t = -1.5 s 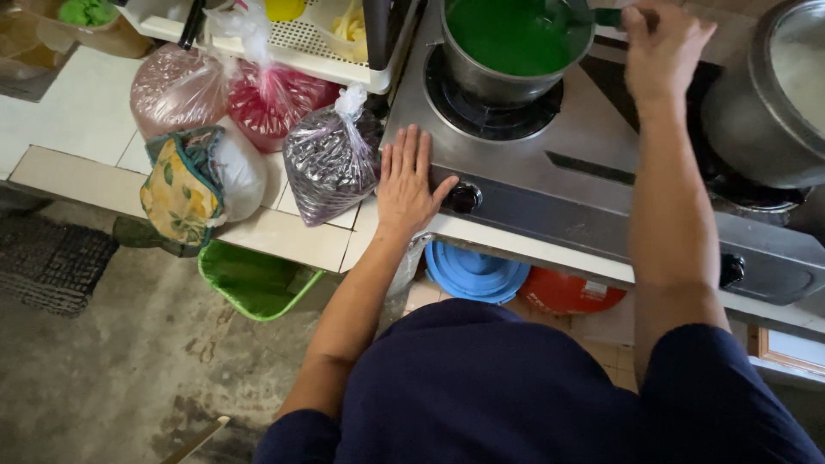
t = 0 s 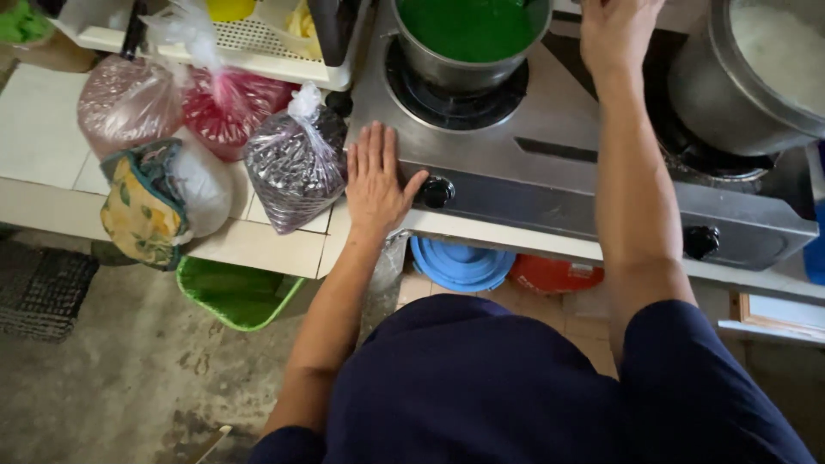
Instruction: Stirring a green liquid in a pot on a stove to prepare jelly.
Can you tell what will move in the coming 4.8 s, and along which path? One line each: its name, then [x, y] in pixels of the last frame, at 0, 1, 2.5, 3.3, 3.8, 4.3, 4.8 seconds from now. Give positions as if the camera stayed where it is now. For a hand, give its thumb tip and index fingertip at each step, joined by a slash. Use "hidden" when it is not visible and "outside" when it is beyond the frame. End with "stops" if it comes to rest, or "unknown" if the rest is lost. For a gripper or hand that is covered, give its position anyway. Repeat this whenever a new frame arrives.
metal ladle: [552, 13] [550, 16] outside [538, 26] [547, 12] outside [549, 25]

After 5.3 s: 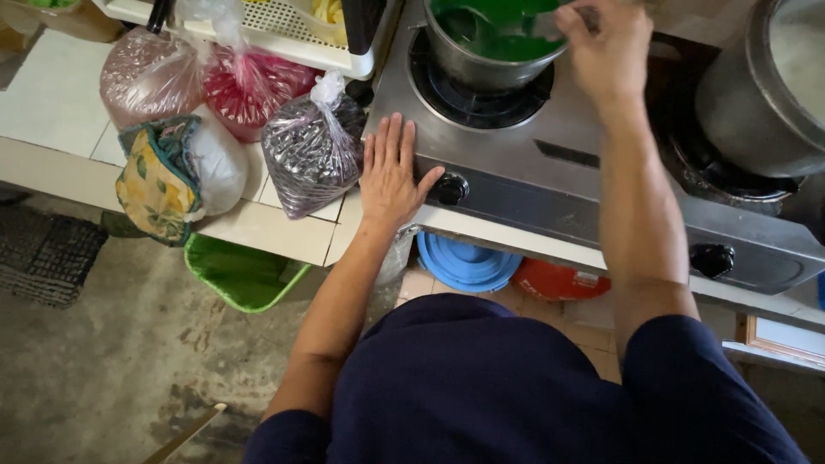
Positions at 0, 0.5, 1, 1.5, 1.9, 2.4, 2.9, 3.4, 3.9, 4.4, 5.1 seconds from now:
metal ladle: [522, 26] [566, 6] [564, 9] [528, 18] [566, 41] [577, 6] [529, 22] [578, 27] [561, 14] [559, 43] [557, 6]
right hand: [561, 14]/[560, 6] outside outside/[595, 2] [560, 8]/outside [617, 24]/[622, 13] outside/[629, 3] [561, 13]/[563, 17] [637, 9]/[653, 1] outside/[588, 0] [612, 23]/[613, 17] outside

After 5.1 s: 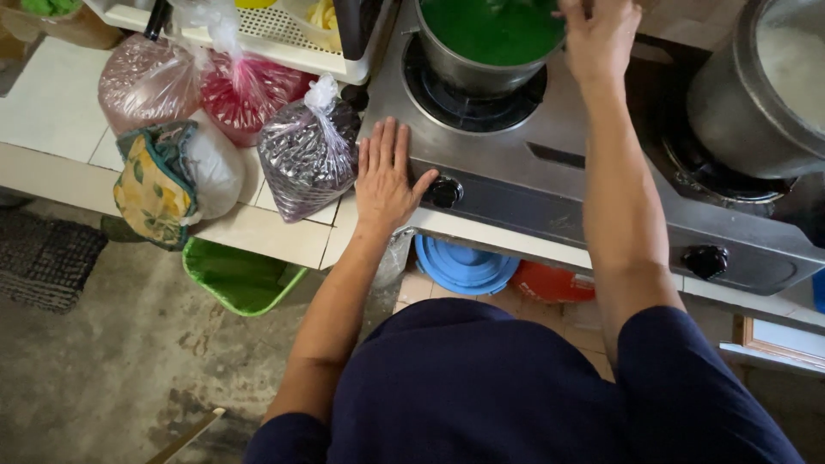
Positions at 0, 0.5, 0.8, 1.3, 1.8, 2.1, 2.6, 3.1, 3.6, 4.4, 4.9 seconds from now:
metal ladle: [547, 10] [563, 33] outside [518, 12] [575, 14] outside [520, 28] outside [520, 2] outside outside
left hand: [438, 171]/[401, 125] [438, 171]/[403, 125] [442, 176]/[405, 127] [436, 171]/[400, 124] [439, 172]/[402, 125] [437, 172]/[401, 125] [438, 173]/[402, 126] [440, 175]/[403, 126] [436, 171]/[401, 124] [446, 161]/[415, 127] outside
right hand: outside/[573, 0] [614, 9]/outside outside outside/[554, 1] outside outside [558, 8]/[560, 7] outside outside outside outside

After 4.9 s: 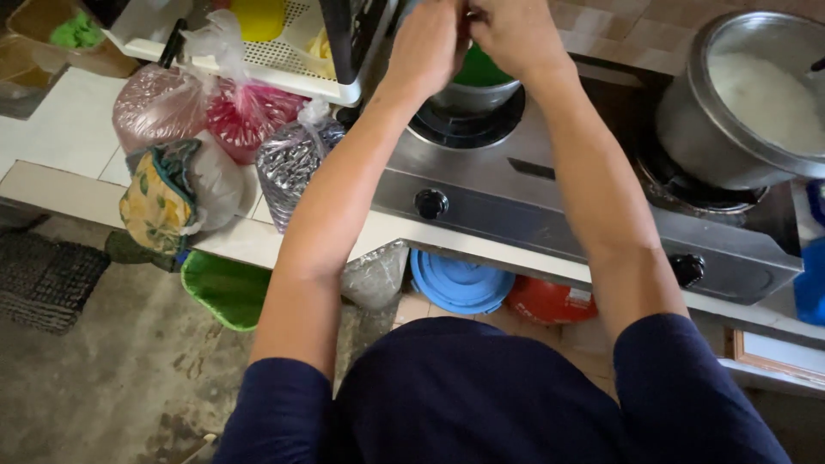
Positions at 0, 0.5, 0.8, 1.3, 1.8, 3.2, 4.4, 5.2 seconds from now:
metal ladle: [504, 36] [454, 61] [468, 57] [455, 18] [424, 20] [403, 53] [424, 71] [425, 40]
left hand: [463, 41]/[466, 10] [462, 45]/[466, 41] [459, 44]/[470, 27] [429, 24]/[427, 21] [406, 15]/[400, 23] [380, 32]/[374, 38] [401, 53]/[397, 55] [416, 36]/[412, 30]
right hand: [479, 26]/[469, 10] [527, 116]/[574, 88] [497, 151]/[528, 126] [487, 155]/[521, 135] [483, 157]/[524, 133] [478, 155]/[532, 126] [472, 161]/[521, 128] [469, 162]/[519, 127]

